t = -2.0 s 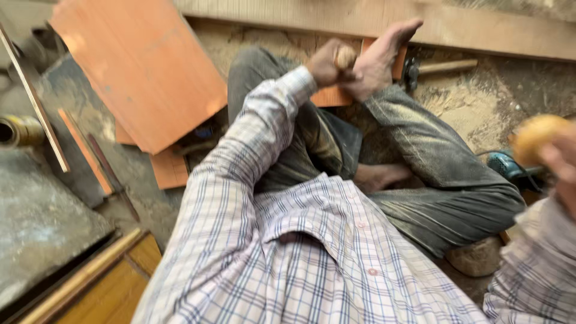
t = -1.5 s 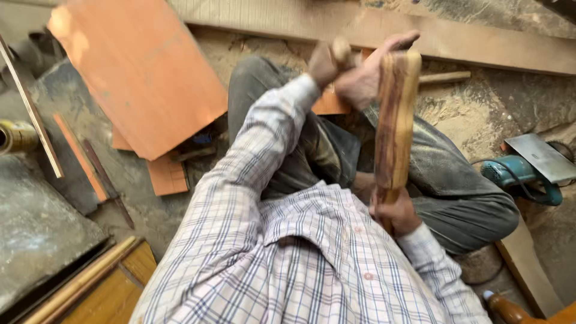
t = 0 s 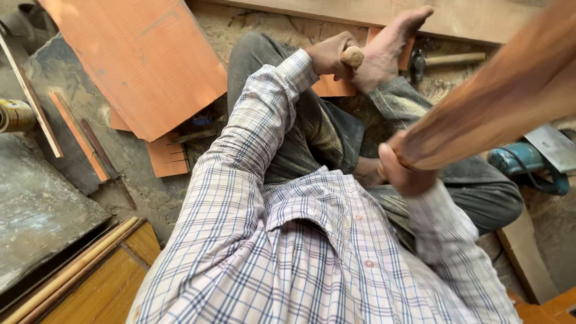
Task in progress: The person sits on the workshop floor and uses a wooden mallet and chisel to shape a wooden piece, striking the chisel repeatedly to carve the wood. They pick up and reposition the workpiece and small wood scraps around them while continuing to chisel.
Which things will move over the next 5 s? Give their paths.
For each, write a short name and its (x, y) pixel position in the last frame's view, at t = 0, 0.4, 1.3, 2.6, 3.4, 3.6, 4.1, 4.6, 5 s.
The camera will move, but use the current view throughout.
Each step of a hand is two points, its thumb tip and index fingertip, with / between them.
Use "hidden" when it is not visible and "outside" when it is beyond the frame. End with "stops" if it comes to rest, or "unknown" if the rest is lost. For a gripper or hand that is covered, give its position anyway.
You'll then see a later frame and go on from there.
wooden mallet: (495, 103) (385, 106) (531, 162) (369, 86) (494, 117) (417, 84) (547, 202) (397, 103) (552, 204)
wooden-handled chisel: (351, 59) (341, 13) (363, 23) hidden (361, 46) (357, 49) (362, 38) (337, 26) (362, 50)
left hand: (350, 77)/(351, 64) (363, 31)/(347, 23) (381, 35)/(371, 36) (370, 52)/(372, 48) (382, 61)/(373, 59) (374, 52)/(364, 47) (387, 53)/(367, 54) (369, 27)/(360, 26) (381, 64)/(370, 61)
right hand: (379, 161)/(384, 164) (365, 186)/(370, 178) (442, 163)/(450, 162) (365, 176)/(370, 170) (399, 163)/(402, 164) (371, 187)/(376, 181) (439, 209)/(446, 215) (373, 192)/(378, 186) (475, 199)/(473, 202)

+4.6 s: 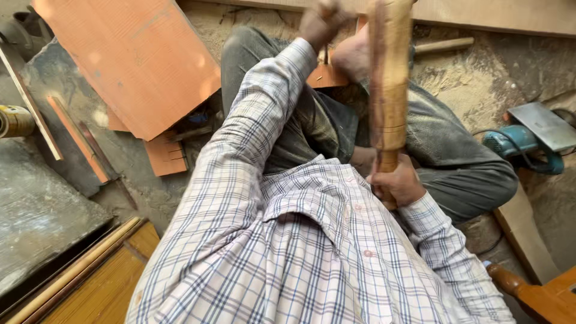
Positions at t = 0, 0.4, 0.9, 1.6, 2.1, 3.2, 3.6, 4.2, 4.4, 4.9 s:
wooden mallet: (390, 90) (542, 173) (376, 84) (450, 84) (484, 64) (449, 29) (412, 70) (383, 66) (463, 66) (489, 78)
wooden-handled chisel: (327, 18) (353, 40) (345, 28) (326, 26) (320, 20) (337, 29) (351, 28) (349, 30) (350, 35) (343, 19)
left hand: (359, 17)/(349, 17) (372, 53)/(361, 51) (363, 49)/(360, 39) (353, 24)/(342, 30) (345, 11)/(337, 30) (359, 28)/(351, 36) (367, 52)/(360, 38) (366, 44)/(361, 35) (365, 48)/(354, 33) (367, 35)/(352, 31)
right hand: (370, 180)/(375, 174) (469, 174)/(467, 177) (369, 180)/(373, 171) (391, 187)/(396, 180) (410, 169)/(416, 159) (406, 112)/(417, 84) (398, 172)/(402, 165) (376, 165)/(381, 161) (390, 177)/(395, 174) (397, 171)/(405, 164)

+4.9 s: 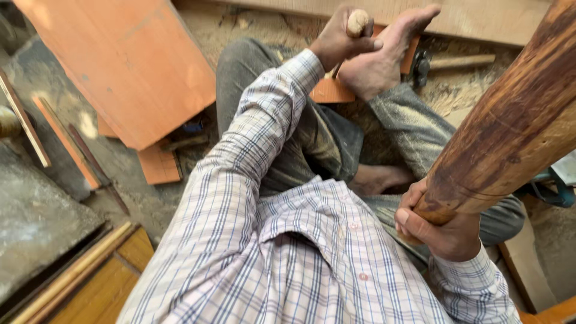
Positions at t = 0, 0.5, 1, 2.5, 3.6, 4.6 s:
wooden mallet: (513, 121) (493, 97) (423, 93) (504, 98) (494, 98) (443, 97)
wooden-handled chisel: (356, 26) (372, 38) (355, 17) (366, 26) (358, 35) (352, 30)
left hand: (381, 46)/(364, 40) (392, 53)/(389, 48) (378, 33)/(369, 24) (388, 40)/(381, 33) (373, 48)/(361, 41) (375, 41)/(362, 45)
right hand: (400, 207)/(410, 201) (398, 186)/(406, 185) (374, 203)/(381, 199) (387, 194)/(394, 192) (380, 203)/(386, 203) (377, 204)/(384, 201)

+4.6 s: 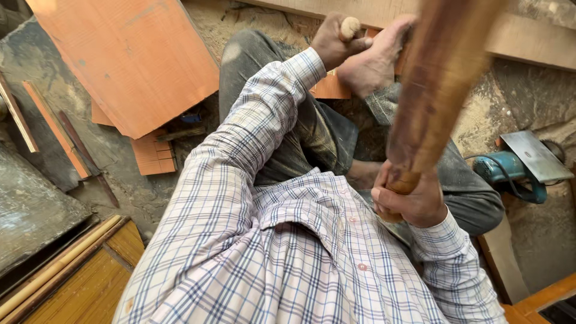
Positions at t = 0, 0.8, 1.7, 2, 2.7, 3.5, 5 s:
wooden mallet: (436, 90) (389, 89) (485, 79) (386, 81) (439, 96) (499, 107) (387, 123)
wooden-handled chisel: (349, 30) (361, 39) (355, 31) (348, 23) (347, 32) (353, 36) (337, 23)
left hand: (370, 41)/(359, 44) (390, 45)/(383, 30) (378, 44)/(366, 41) (374, 28)/(365, 21) (372, 40)/(364, 37) (374, 45)/(353, 44) (363, 22)/(344, 29)
right hand: (374, 192)/(380, 189) (367, 172)/(375, 173) (381, 180)/(387, 178) (368, 183)/(372, 176) (375, 184)/(382, 180) (382, 183)/(387, 180) (364, 204)/(370, 194)

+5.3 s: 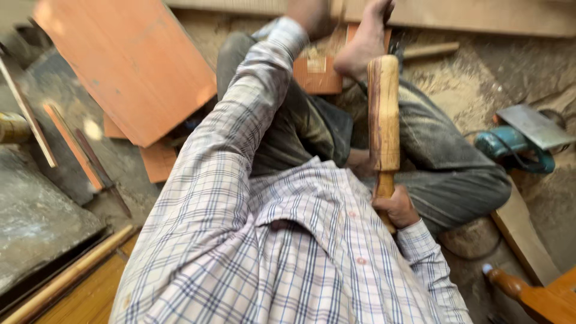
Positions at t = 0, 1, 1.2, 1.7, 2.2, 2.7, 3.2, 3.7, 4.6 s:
wooden mallet: (383, 131) (360, 153) (353, 144) (349, 151) stops
wooden-handled chisel: (337, 13) (311, 52) (317, 33) (359, 125) (353, 111) (295, 90) (213, 91) (203, 102) (107, 92)
orange board with a square notch: (318, 77) (346, 69) (394, 53) (482, 157) (402, 171) (337, 117) (296, 83) (290, 77) (160, 68)
left hand: (335, 24)/(329, 22) (318, 54)/(312, 53) (339, 60)/(331, 44) (394, 154)/(393, 142) (376, 147)/(393, 108) (320, 118)/(330, 92) (255, 102)/(255, 80) (236, 107)/(242, 93) (142, 81)/(137, 80)
right hand: (374, 203)/(375, 201) (353, 185)/(355, 189) (346, 174)/(356, 182) (441, 175)/(431, 148) (397, 184)/(379, 161) (365, 128)/(342, 118) (338, 109)/(329, 106) (330, 89)/(329, 96) (306, 93)/(307, 83)

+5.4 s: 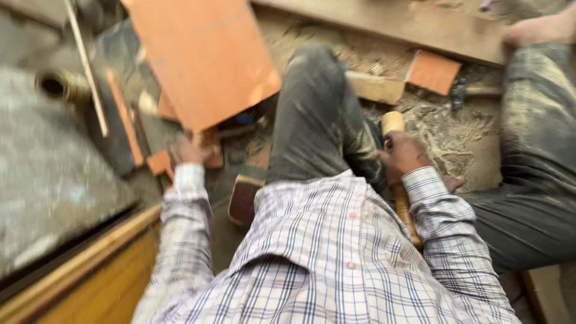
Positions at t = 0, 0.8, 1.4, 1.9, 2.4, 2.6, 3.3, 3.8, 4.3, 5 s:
wooden mallet: (399, 180) (399, 180) (399, 180) (397, 176) (398, 177) (398, 177) (398, 177) (417, 221) (447, 238) (448, 207)
wooden-handled chisel: (196, 140) (173, 184) (376, 53) (367, 67) (400, 19) (393, 15) (209, 64) (326, 67) (374, 68) (377, 40)
small orange board with saw cuts: (212, 151) (204, 168) (394, 90) (369, 93) (425, 71) (442, 63) (382, 94) stops
short pale wood plank: (375, 87) (360, 88) hidden hidden (347, 79) (347, 79) (347, 79) hidden hidden hidden
left hand: (214, 149)/(186, 136) (189, 177)/(186, 168) (348, 95)/(386, 75) (357, 82)/(368, 69) (399, 49)/(397, 44) (400, 17)/(393, 24) (263, 43)/(254, 37) (387, 73)/(396, 56) (373, 77)/(367, 62) (402, 50)/(388, 59)
right hand: (377, 154)/(387, 145) (386, 82)/(388, 76) (404, 99)/(404, 97) (374, 186)/(406, 158) (410, 101)/(402, 96) (402, 75)/(415, 65) (382, 104)/(404, 79) (400, 244)/(428, 207) (418, 275)/(434, 236) (427, 245)/(435, 210)

